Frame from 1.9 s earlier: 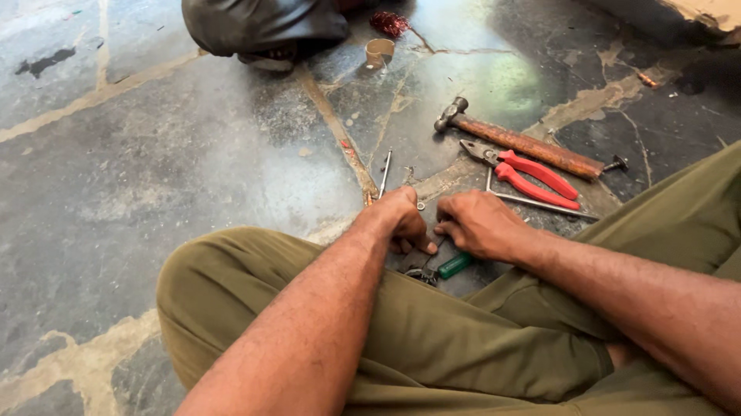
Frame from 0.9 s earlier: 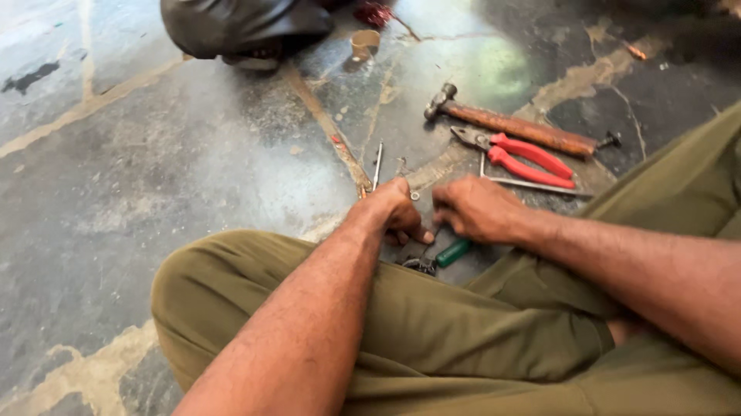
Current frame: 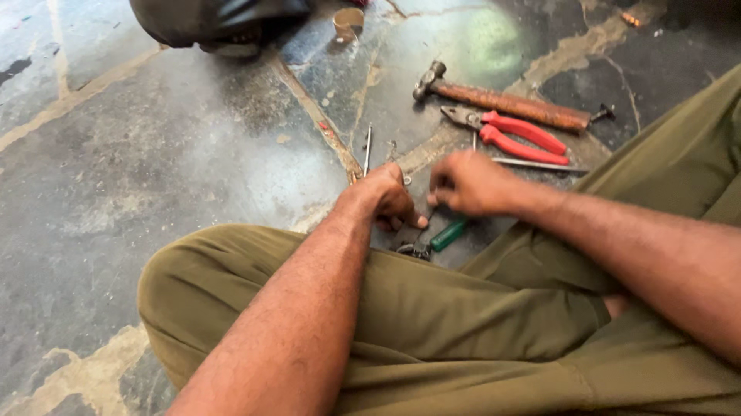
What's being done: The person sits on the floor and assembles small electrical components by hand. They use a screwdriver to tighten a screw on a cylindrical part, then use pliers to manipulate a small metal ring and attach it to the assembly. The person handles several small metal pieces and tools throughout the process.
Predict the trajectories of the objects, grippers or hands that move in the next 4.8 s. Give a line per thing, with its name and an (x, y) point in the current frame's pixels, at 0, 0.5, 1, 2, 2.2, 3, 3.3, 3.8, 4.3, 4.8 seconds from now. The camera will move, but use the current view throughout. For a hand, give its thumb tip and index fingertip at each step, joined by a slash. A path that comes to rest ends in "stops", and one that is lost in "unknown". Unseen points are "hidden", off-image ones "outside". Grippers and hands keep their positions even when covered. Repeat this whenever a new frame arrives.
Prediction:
small copper contact stud: (353, 178) (353, 178) (353, 178) hidden hidden (434, 133) (434, 120) (431, 122) (426, 128) (425, 124)
left hand: (422, 225)/(400, 217) (417, 183)/(398, 181) (324, 142)/(319, 136) (362, 180)/(357, 180) (380, 150)/(375, 157) (430, 121)/(434, 135) (424, 107)/(428, 118) (420, 123)/(421, 113) (414, 124)/(423, 115) (414, 120)/(420, 110)
right hand: (428, 194)/(434, 187) (503, 36)/(499, 53) (493, 57)/(492, 72) (498, 66)/(494, 83) (504, 67)/(497, 84) (443, 112)/(439, 110) (448, 103)/(448, 99) (444, 110)/(443, 105) (439, 120)/(436, 114) (438, 113)/(435, 114)

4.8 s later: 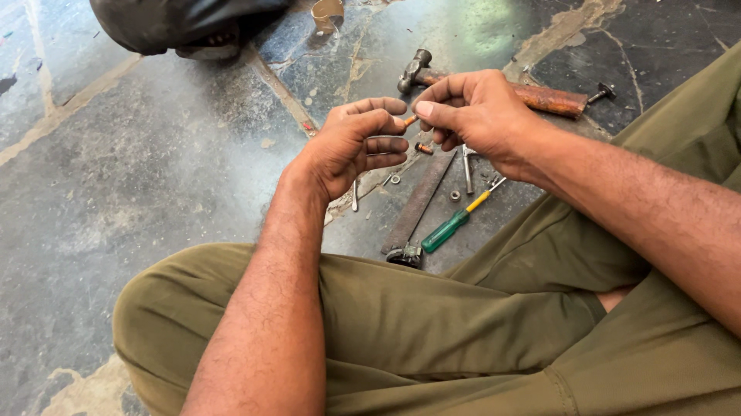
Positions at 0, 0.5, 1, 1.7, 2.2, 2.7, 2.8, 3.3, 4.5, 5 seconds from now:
flat metal file: (420, 200) (420, 200) (429, 196) (428, 192) (424, 200) (423, 202) (433, 189) (434, 194) (423, 207) (428, 213)
left hand: (394, 119)/(402, 107) (397, 121)/(403, 109) (418, 225)/(390, 216) (415, 223)/(390, 201) (414, 226)/(390, 208) (416, 227)/(391, 209) (417, 226)/(393, 212) (418, 228)/(394, 214) (396, 242)/(377, 239) (396, 252)/(382, 243)
right hand: (419, 109)/(418, 109) (415, 120)/(410, 116) (448, 167)/(450, 158) (451, 170)/(456, 161) (451, 190)/(443, 174) (446, 191)/(437, 176) (461, 173)/(458, 162) (463, 175)/(459, 164) (442, 199)/(440, 185) (450, 195)/(447, 184)

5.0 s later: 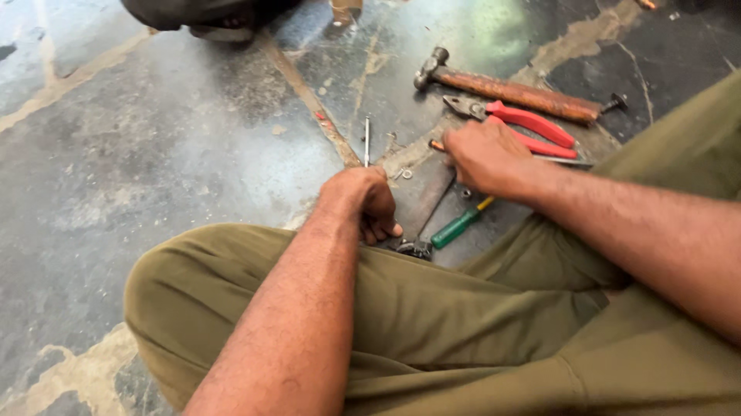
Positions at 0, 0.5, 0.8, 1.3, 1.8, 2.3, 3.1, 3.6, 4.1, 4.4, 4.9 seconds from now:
flat metal file: (426, 201) (424, 199) (420, 197) (424, 196) (423, 197) (413, 201) (419, 196) (419, 196) (419, 196) (429, 186) (430, 178)
left hand: (394, 238)/(381, 228) (390, 236)/(376, 227) (392, 236)/(379, 228) (391, 234)/(384, 234) (392, 233)/(379, 225) (391, 235)/(382, 229) (391, 211)/(384, 212) (409, 144)/(376, 170) (415, 170)/(384, 183) (424, 221)/(400, 212) (420, 217)/(402, 184)
right hand: (452, 182)/(450, 171) (445, 195)/(440, 181) (443, 195)/(441, 182) (450, 180)/(450, 169) (445, 182)/(444, 172) (437, 193)/(432, 179) (420, 119)/(418, 136) (488, 2)/(496, 26) (446, 100)/(458, 98) (435, 155)/(444, 144) (435, 155)/(443, 143)

